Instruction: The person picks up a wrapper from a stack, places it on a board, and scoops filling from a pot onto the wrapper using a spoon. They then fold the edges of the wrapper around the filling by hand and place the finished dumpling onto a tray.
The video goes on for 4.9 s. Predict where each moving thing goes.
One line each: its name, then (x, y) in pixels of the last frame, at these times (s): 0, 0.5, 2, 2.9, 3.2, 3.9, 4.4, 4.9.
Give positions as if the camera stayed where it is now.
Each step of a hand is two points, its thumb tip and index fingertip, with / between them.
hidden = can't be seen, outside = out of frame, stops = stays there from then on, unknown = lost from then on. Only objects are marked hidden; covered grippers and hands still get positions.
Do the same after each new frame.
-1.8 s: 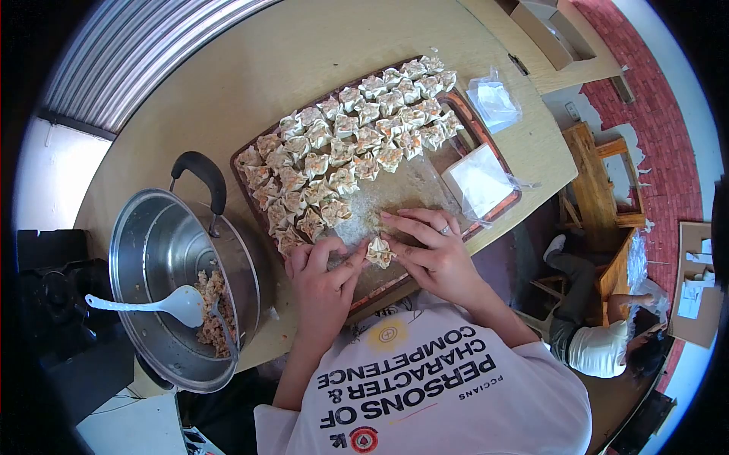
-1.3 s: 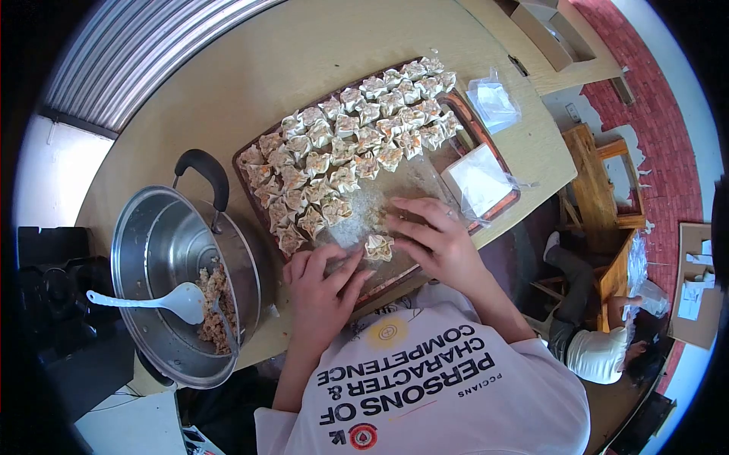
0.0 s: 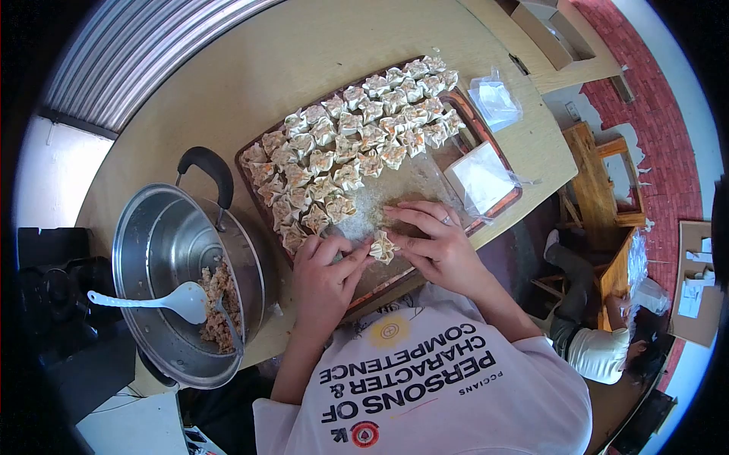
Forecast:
left hand: (367, 263)/(369, 242) (368, 264)/(371, 247) (366, 259)/(369, 249) (371, 257)/(371, 232) (369, 259)/(373, 237) (356, 277)/(345, 243) (373, 273)/(360, 248) (369, 273)/(363, 249)
right hand: (402, 255)/(390, 238) (403, 252)/(395, 241) (403, 251)/(394, 241) (404, 250)/(393, 235) (404, 250)/(390, 237) (405, 262)/(401, 248) (398, 254)/(388, 241) (396, 254)/(391, 248)

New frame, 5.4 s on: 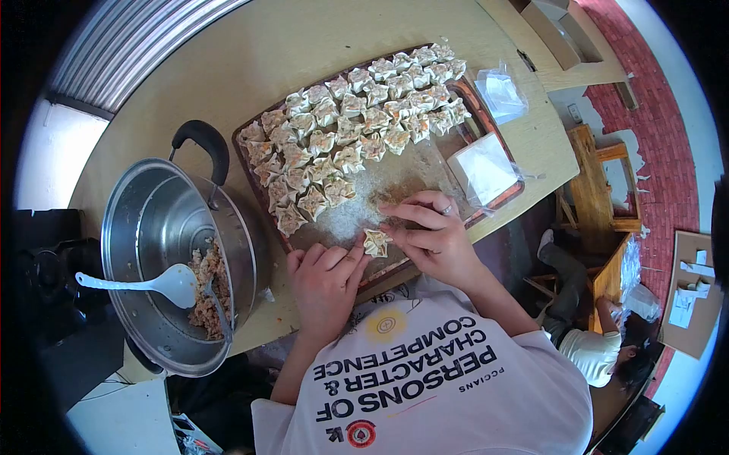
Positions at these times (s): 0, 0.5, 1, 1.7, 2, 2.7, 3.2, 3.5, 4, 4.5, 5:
metal spoon: (218, 306) (218, 306) (229, 313) (165, 266) (171, 280) (159, 291) (158, 299) (163, 287) (172, 307) (184, 303) (169, 258)
left hand: (365, 260)/(363, 234) (358, 267)/(352, 245) (347, 279)/(344, 256) (348, 279)/(348, 258) stops
right hand: (395, 242)/(392, 238) (399, 245)/(383, 210) (228, 305)/(219, 308) (165, 281)/(179, 275) (161, 295)/(178, 292) (156, 300)/(164, 296) (161, 315)/(178, 304) (153, 300)/(169, 301) (166, 313)/(178, 317) (174, 322)/(193, 319) (146, 239)/(164, 265)

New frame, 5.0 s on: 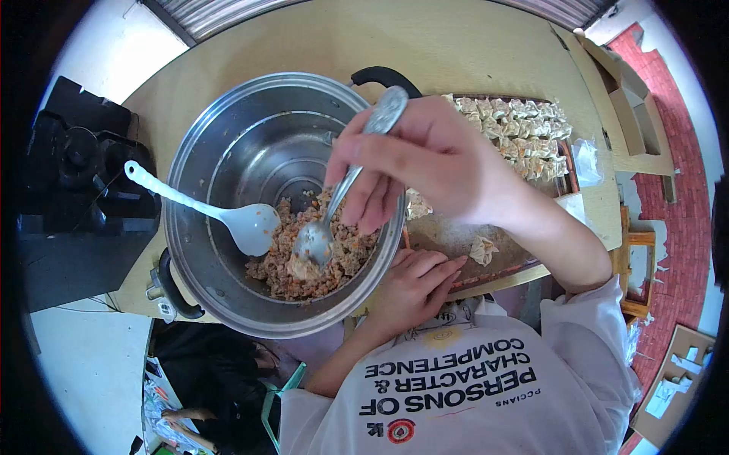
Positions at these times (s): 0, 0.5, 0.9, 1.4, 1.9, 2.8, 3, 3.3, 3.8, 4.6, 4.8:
metal spoon: (345, 184) (395, 230) (318, 197) (303, 218) (304, 198) (558, 215) (556, 246) (549, 267) (546, 279) (553, 274) (552, 275)
left hand: (450, 277)/(464, 260) (448, 277)/(457, 259) (451, 276)/(464, 260) (452, 278)/(465, 262) (453, 278)/(464, 261) (446, 269)/(456, 253) (452, 258)/(463, 242) (470, 263)/(486, 250) (478, 253)/(486, 243) (468, 258)/(481, 248) (468, 258)/(482, 247)
right hand: (347, 148)/(342, 189) (387, 234)/(371, 227) (320, 214)/(321, 215) (302, 223)/(314, 221) (290, 185)/(298, 203) (607, 196)/(581, 202) (586, 240)/(563, 244) (558, 270)/(551, 267) (548, 283)/(549, 277) (563, 275)/(560, 274) (560, 278)/(557, 276)

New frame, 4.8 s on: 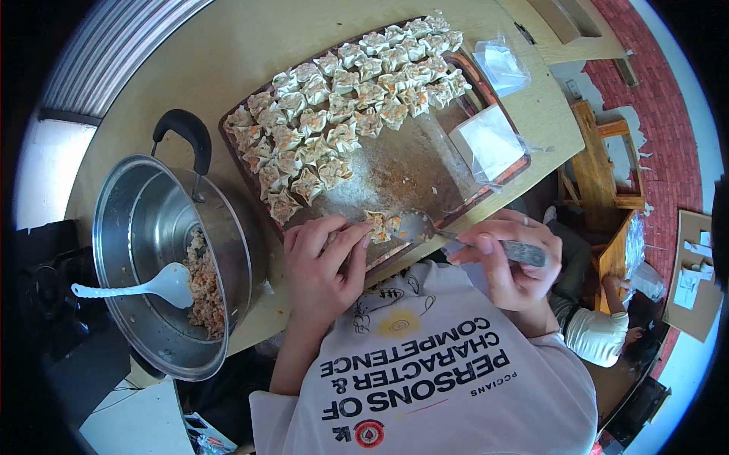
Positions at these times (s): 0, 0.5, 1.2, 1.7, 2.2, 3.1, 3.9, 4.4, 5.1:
metal spoon: (458, 238) (449, 237) (458, 212) (463, 217) (456, 222) (455, 217) (453, 210) (446, 204) (448, 221)
left hand: (359, 242)/(368, 225) (359, 239)/(366, 224) (376, 253)/(360, 206) (377, 249)/(359, 203) (374, 242)/(355, 198) (368, 253)/(348, 202) (370, 247)/(351, 201) stops
right hand: (473, 237)/(465, 237) (460, 236)/(457, 235) (477, 217)/(465, 217) (484, 201)/(468, 208) (463, 208)/(455, 217) (473, 198)/(459, 209) (471, 205)/(461, 209) (463, 202)/(455, 204) (465, 216)/(458, 221)

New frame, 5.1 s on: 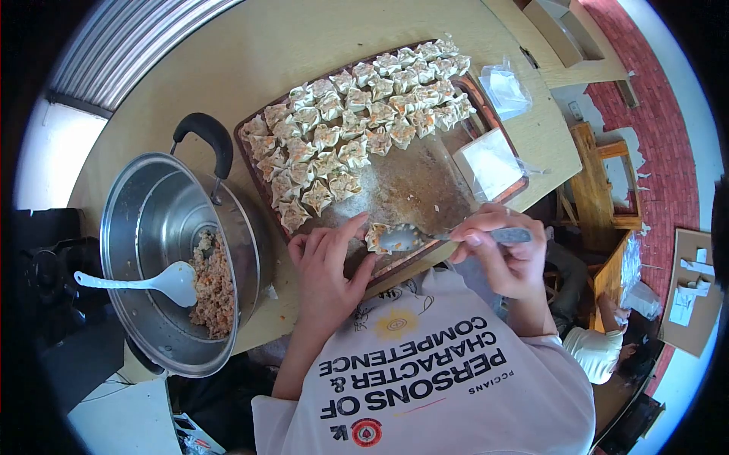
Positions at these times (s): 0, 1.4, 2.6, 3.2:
open-topped dumpling: (377, 238) (381, 239) (383, 236) (387, 201)
metal spoon: (449, 237) (208, 314) stops
left hand: (372, 258)/(361, 217) (372, 259)/(364, 237) (368, 255)/(363, 240) (332, 249)/(331, 229)
right hand: (464, 232)/(459, 237) (421, 248)/(416, 215) (395, 251)/(391, 223) (387, 225)/(399, 186)

